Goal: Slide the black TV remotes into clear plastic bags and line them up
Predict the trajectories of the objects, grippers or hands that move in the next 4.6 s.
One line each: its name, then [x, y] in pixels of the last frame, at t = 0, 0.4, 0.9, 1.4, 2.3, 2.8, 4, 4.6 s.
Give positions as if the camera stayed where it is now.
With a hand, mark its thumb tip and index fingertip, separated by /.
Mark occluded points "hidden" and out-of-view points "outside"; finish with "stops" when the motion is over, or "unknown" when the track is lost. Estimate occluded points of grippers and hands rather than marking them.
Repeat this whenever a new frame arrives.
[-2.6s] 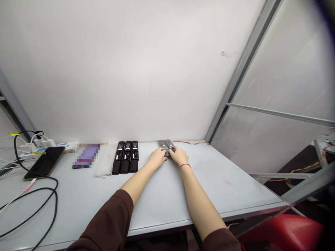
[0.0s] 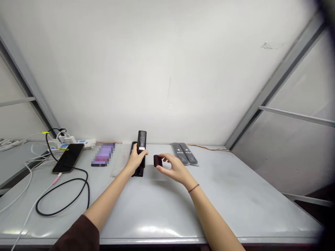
black TV remote: [141, 148] [138, 152] [142, 155] [138, 151] [152, 156] [147, 156] [152, 164] [152, 164]
black battery cover: [158, 161] [140, 165] [142, 167] [144, 162] hidden hidden hidden hidden
left hand: [148, 150]/[144, 146] [133, 148]/[144, 152] [139, 151]/[145, 151] [137, 149]/[137, 146] [147, 160]/[146, 154] [137, 151]/[142, 151] [120, 158]/[119, 160] [121, 158]/[119, 161]
right hand: [158, 167]/[157, 159] [141, 174]/[138, 160] [142, 177]/[142, 158] [143, 173]/[144, 158] [167, 152]/[162, 152] [154, 167]/[153, 160] [148, 170]/[150, 168] [148, 170]/[149, 168]

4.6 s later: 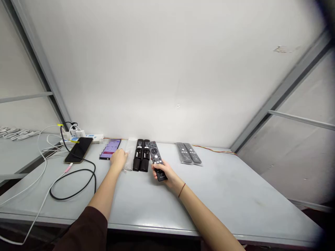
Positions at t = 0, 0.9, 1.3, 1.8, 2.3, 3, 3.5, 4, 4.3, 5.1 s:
black TV remote: [158, 160] [151, 167] [151, 167] [150, 167] [153, 162] [141, 159] [141, 156] [142, 156] [143, 157] [144, 151]
clear plastic bag: [129, 154] [124, 144] [128, 145] [138, 147] [147, 148] [139, 155] [143, 161] [144, 163] [145, 161] [146, 156]
left hand: [127, 153]/[125, 156] [123, 143]/[122, 141] [124, 144]/[124, 141] [133, 145]/[141, 142] [143, 149]/[152, 151] [130, 146]/[142, 146] [133, 146]/[145, 146] [136, 148]/[144, 147] [143, 150]/[147, 148] [146, 150]/[145, 142]
right hand: [154, 165]/[155, 164] [150, 173]/[151, 169] [150, 174]/[150, 170] [152, 161]/[146, 167] [158, 156]/[152, 161] [150, 178]/[146, 156] [148, 170]/[145, 165] [147, 170]/[145, 162] [151, 169]/[146, 161] [150, 183]/[142, 173]

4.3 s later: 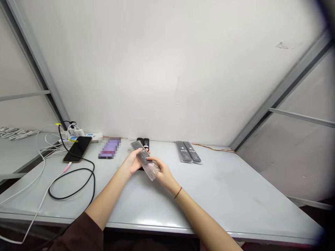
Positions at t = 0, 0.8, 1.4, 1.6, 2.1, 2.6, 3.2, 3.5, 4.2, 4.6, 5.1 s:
black TV remote: [142, 156] [143, 150] [149, 154] [151, 154] [194, 136] [203, 149] [198, 151] [197, 151] [201, 153] stops
black TV remote: [146, 146] [146, 146] [146, 146] [146, 146] [146, 146] [146, 146] [146, 146] [146, 146] [147, 147] [146, 149] [152, 153]
black battery cover: [143, 164] [143, 164] [143, 164] [143, 164] [143, 164] [143, 164] [143, 164] [143, 164] [145, 163] [145, 166] [146, 174]
clear plastic bag: [144, 160] [145, 155] [149, 155] [151, 154] [194, 136] [203, 149] [198, 151] [197, 151] [201, 153] stops
left hand: [143, 149]/[146, 147] [146, 149]/[145, 140] [152, 151]/[151, 146] [154, 154]/[152, 145] [167, 160]/[169, 155] [199, 166]/[197, 157] [197, 162]/[196, 158] [198, 163]/[197, 157] [144, 145]/[143, 148] [151, 149]/[146, 150] [154, 156]/[150, 152]
right hand: [150, 168]/[146, 160] [149, 182]/[141, 172] unknown

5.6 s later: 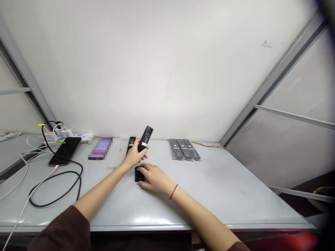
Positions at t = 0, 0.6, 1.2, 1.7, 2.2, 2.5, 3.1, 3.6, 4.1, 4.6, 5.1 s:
black TV remote: [143, 142] [139, 152] [141, 152] [142, 152] [140, 154] [144, 153] [152, 153] [149, 151] [149, 160] [153, 162] [153, 166]
black battery cover: [139, 174] [141, 166] [141, 164] [142, 163] hidden hidden hidden hidden hidden hidden hidden
clear plastic bag: [117, 153] [117, 153] [117, 153] [117, 153] [117, 153] [117, 153] [117, 153] [117, 153] [117, 153] [119, 153] [116, 142]
left hand: [147, 149]/[145, 142] [137, 148]/[141, 145] [139, 149]/[143, 147] [141, 149]/[144, 149] [137, 147]/[137, 146] [134, 146]/[133, 146] [148, 159]/[148, 152] [145, 156]/[147, 150] [143, 154]/[147, 149] [118, 153]/[116, 154] [115, 143]/[113, 143]
right hand: [140, 183]/[137, 171] [145, 173]/[141, 161] [143, 172]/[142, 156] [143, 173]/[143, 153] [147, 163]/[147, 153] [157, 153]/[155, 151] [166, 147]/[161, 153] [160, 153]/[159, 155] [145, 169]/[145, 163] [148, 158]/[151, 159] [147, 164]/[150, 165]

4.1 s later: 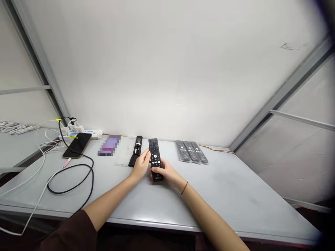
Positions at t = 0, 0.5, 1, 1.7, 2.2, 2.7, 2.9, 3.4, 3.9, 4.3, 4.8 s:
black TV remote: [155, 160] [160, 161] [160, 165] [152, 173] [151, 173] [150, 174] [150, 174] [146, 164] [142, 152] [141, 155] [140, 155]
clear plastic bag: [125, 151] [126, 151] [124, 140] [130, 146] [130, 146] [133, 145] [137, 146] [139, 146] [140, 149] [139, 155] [141, 161]
left hand: [151, 153]/[154, 148] [125, 150]/[123, 152] [123, 140]/[122, 141] [127, 144]/[126, 143] [127, 145]/[126, 144] [131, 143]/[130, 143] [133, 145]/[139, 144] [137, 145]/[145, 146] [137, 148]/[147, 149] [130, 142]/[144, 143] [135, 145]/[145, 146]
right hand: [152, 167]/[152, 162] [155, 157]/[158, 159] [154, 163]/[156, 164] [147, 173]/[148, 173] [146, 173]/[148, 173] [143, 170]/[146, 174] [149, 161]/[147, 168] [149, 164]/[151, 156] [147, 170]/[149, 152] [146, 175]/[140, 165] [145, 173]/[142, 163]

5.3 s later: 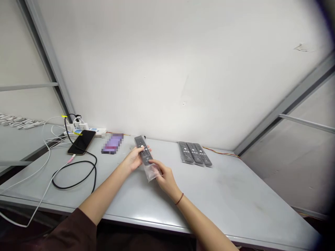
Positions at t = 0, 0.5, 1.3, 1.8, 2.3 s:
black TV remote: [144, 153] [144, 149] [149, 153] [154, 156] [198, 142]
clear plastic bag: [146, 158] [145, 156] [149, 154] [154, 157] [197, 142]
left hand: [145, 148]/[147, 144] [147, 146]/[148, 140] [152, 150]/[153, 145] [157, 154]/[157, 148] [179, 157]/[176, 153]
right hand: [154, 171]/[148, 162] [150, 178]/[143, 171] [149, 175]/[148, 178] [153, 164]/[152, 170] [205, 149]/[202, 150]

